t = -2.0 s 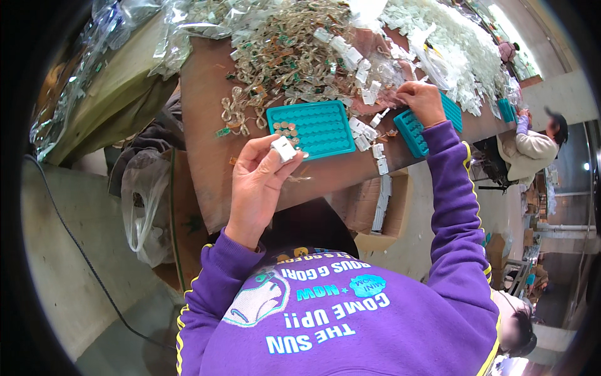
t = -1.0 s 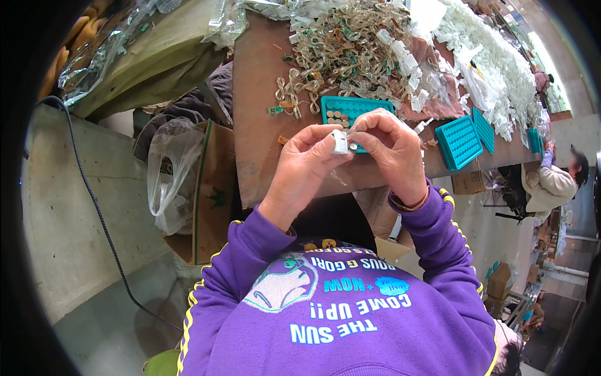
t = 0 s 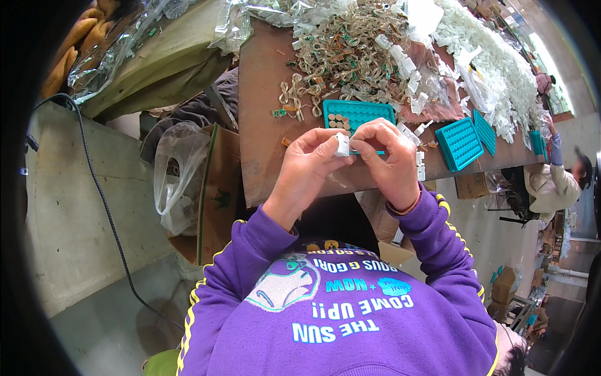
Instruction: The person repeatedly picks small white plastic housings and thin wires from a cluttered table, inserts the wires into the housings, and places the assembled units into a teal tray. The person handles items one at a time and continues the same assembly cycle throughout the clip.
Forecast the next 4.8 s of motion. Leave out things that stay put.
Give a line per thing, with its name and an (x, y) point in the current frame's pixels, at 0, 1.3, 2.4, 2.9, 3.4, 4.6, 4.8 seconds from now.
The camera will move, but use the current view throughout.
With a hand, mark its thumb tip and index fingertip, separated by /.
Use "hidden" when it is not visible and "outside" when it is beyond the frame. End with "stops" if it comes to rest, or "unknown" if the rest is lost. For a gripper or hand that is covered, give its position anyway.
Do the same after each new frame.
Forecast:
white hinged plastic housing: hidden hidden (253, 90) (269, 144) (260, 140) (299, 151) (298, 151)
thin LED wire bundle with circuit board: hidden hidden (301, 148) (310, 156) (320, 164) (350, 199) (348, 197)
left hand: (329, 136)/(340, 132) (290, 46)/(287, 39) (238, 68)/(256, 64) (288, 141)/(280, 123) (289, 134)/(298, 125) (328, 151)/(340, 144) (327, 150)/(338, 143)
right hand: (355, 143)/(359, 138) (378, 177)/(379, 181) (310, 152)/(313, 142) (300, 144)/(304, 140) (317, 151)/(313, 149) (345, 172)/(337, 170) (347, 175)/(338, 171)

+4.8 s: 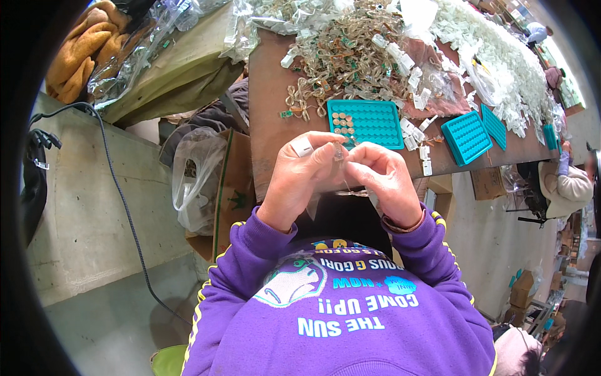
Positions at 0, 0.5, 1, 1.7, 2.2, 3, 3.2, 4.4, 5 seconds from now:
white hinged plastic housing: (301, 147) (302, 149) (303, 151) (310, 154) (312, 159) (325, 157) (331, 145) stops
thin LED wire bundle with circuit board: (350, 189) (349, 190) (355, 192) (354, 192) (351, 153) (362, 171) (360, 185) (353, 189) (346, 188)
left hand: (327, 144)/(339, 138) (334, 148)/(339, 140) (332, 147)/(340, 141) (340, 153)/(345, 145) (341, 154)/(340, 151) (332, 145)/(341, 136) (337, 158)/(343, 140) (329, 162)/(322, 155) (327, 160)/(320, 156)
right hand: (348, 168)/(341, 165) (346, 167)/(340, 163) (350, 166)/(343, 173) (360, 158)/(349, 163) (356, 161)/(358, 153) (360, 161)/(359, 151) (359, 157)/(350, 155) (349, 170)/(349, 171) (345, 179)/(346, 174)

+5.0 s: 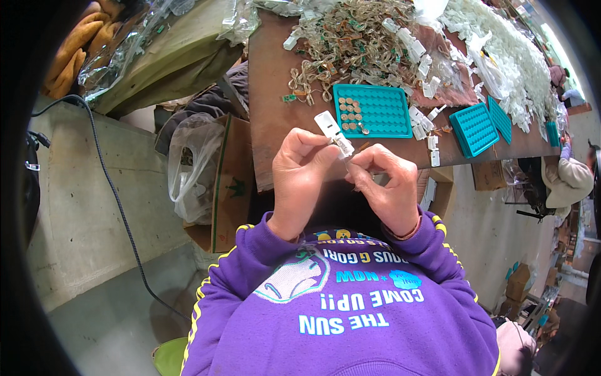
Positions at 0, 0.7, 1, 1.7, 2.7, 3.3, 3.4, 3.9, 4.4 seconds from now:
white hinged plastic housing: (334, 134) (336, 108) (338, 108) (340, 110) (351, 117) (353, 119) (350, 116) (338, 108) (342, 112)
thin LED wire bundle with circuit board: (354, 179) hidden hidden (341, 162) (349, 163) (350, 166) (347, 166) (346, 162) (345, 159)
silver button battery: (364, 132) (364, 132) (364, 132) hidden (348, 123) hidden hidden hidden hidden
silver button battery: hidden hidden hidden hidden hidden hidden hidden (350, 102) (342, 115)
left hand: (334, 148)/(326, 144) (318, 114)/(329, 111) (320, 113)/(331, 110) (321, 116)/(330, 113) (339, 122)/(342, 119) (340, 121)/(343, 120) (337, 120)/(340, 118) (321, 113)/(330, 110) (331, 116)/(336, 113)
right hand: (352, 169)/(354, 163) (365, 135)/(372, 130) (371, 128)/(377, 121) (364, 127)/(363, 123) (362, 130)/(358, 123) (361, 126)/(359, 118) (363, 132)/(354, 123) (359, 106)/(361, 101) (348, 118)/(353, 109)

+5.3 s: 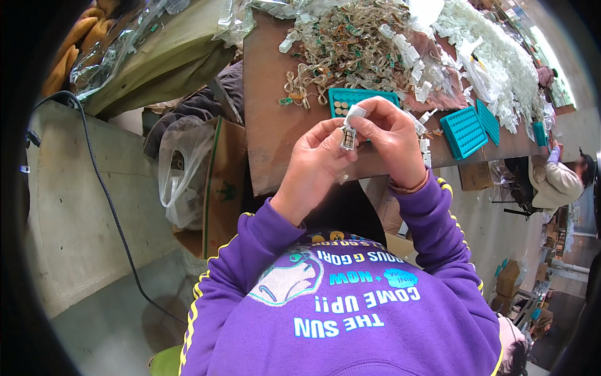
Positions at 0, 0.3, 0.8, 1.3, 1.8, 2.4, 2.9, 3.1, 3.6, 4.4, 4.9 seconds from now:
white hinged plastic housing: (351, 128) (348, 139) (356, 137) (351, 142) (360, 139) (353, 142) (334, 129) (332, 129) (340, 127) (350, 135) (346, 131)
thin LED wire bundle with circuit board: (343, 178) (343, 176) (356, 180) (356, 181) (373, 171) (360, 159) (350, 151) (350, 159) (339, 164) (346, 161) (343, 170)
left hand: (333, 129)/(345, 122) (326, 125)/(346, 119) (351, 137)/(349, 127) (331, 130)/(357, 122) (349, 140)/(356, 133) (336, 137)/(349, 124) (318, 128)/(323, 118) (319, 129)/(324, 119) (324, 128)/(330, 119) (340, 128)/(346, 122) (332, 124)/(342, 117)
right hand: (349, 123)/(348, 110) (346, 149)/(347, 127) (363, 127)/(360, 118) (352, 152)/(351, 131) (357, 149)/(359, 127) (353, 152)/(353, 130) (458, 106)/(458, 100) (452, 102)/(452, 100) (437, 94)/(435, 89) (360, 140)/(340, 119) (362, 128)/(364, 121)

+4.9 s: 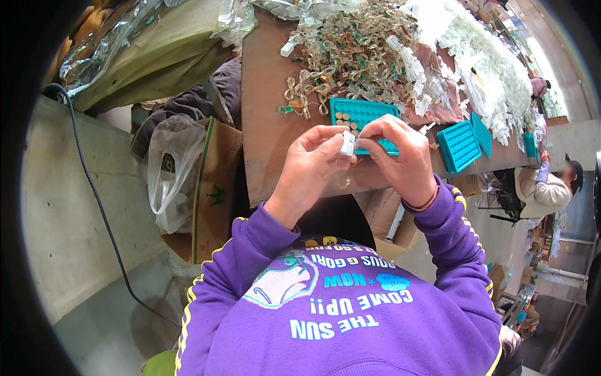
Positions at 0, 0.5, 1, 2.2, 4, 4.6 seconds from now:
white hinged plastic housing: (288, 48) (288, 48) (288, 48) (288, 48) (316, 160) hidden
left hand: (334, 136)/(343, 129) (335, 137)/(346, 131) (329, 133)/(341, 130) (327, 142)/(338, 139) (313, 139)/(319, 127) (369, 141)/(379, 136)
right hand: (364, 143)/(367, 136) (362, 143)/(364, 137) (357, 143)/(361, 137) (351, 153)/(355, 151) (407, 108)/(409, 111) (393, 141)/(394, 141)

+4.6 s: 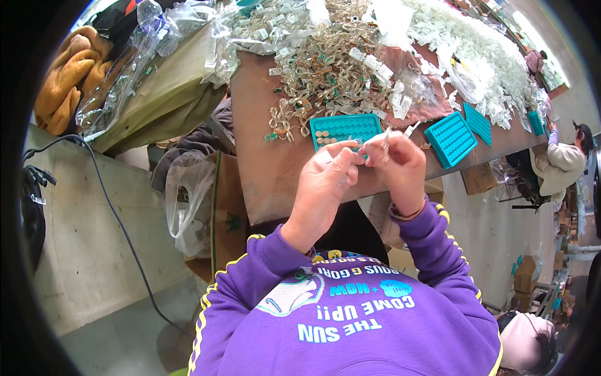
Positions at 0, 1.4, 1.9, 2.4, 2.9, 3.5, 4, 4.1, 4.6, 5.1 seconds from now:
white hinged plastic housing: hidden (304, 174) (316, 169) (330, 183) (319, 172) (314, 169) (303, 145) (304, 143) (311, 142) (310, 142)
thin LED wire bundle with circuit board: (377, 143) (340, 167) (348, 201) (350, 228) (343, 212) (338, 210) (315, 192) stops
left hand: (341, 152)/(354, 146) (324, 173)/(328, 161) (320, 183)/(321, 164) (334, 205)/(320, 194) (321, 184)/(313, 181) (308, 176)/(312, 176) (291, 149)/(299, 147) (291, 148)/(299, 144) (297, 147)/(306, 144) (299, 148)/(304, 146)
right hand: (368, 148)/(370, 148) (343, 179)/(346, 164) (344, 175)/(333, 176) (339, 203)/(338, 201) (337, 184)/(337, 190) (329, 196)/(328, 196) (346, 139)/(345, 131) (339, 140)/(341, 135) (332, 132)/(330, 127) (335, 125)/(334, 122)

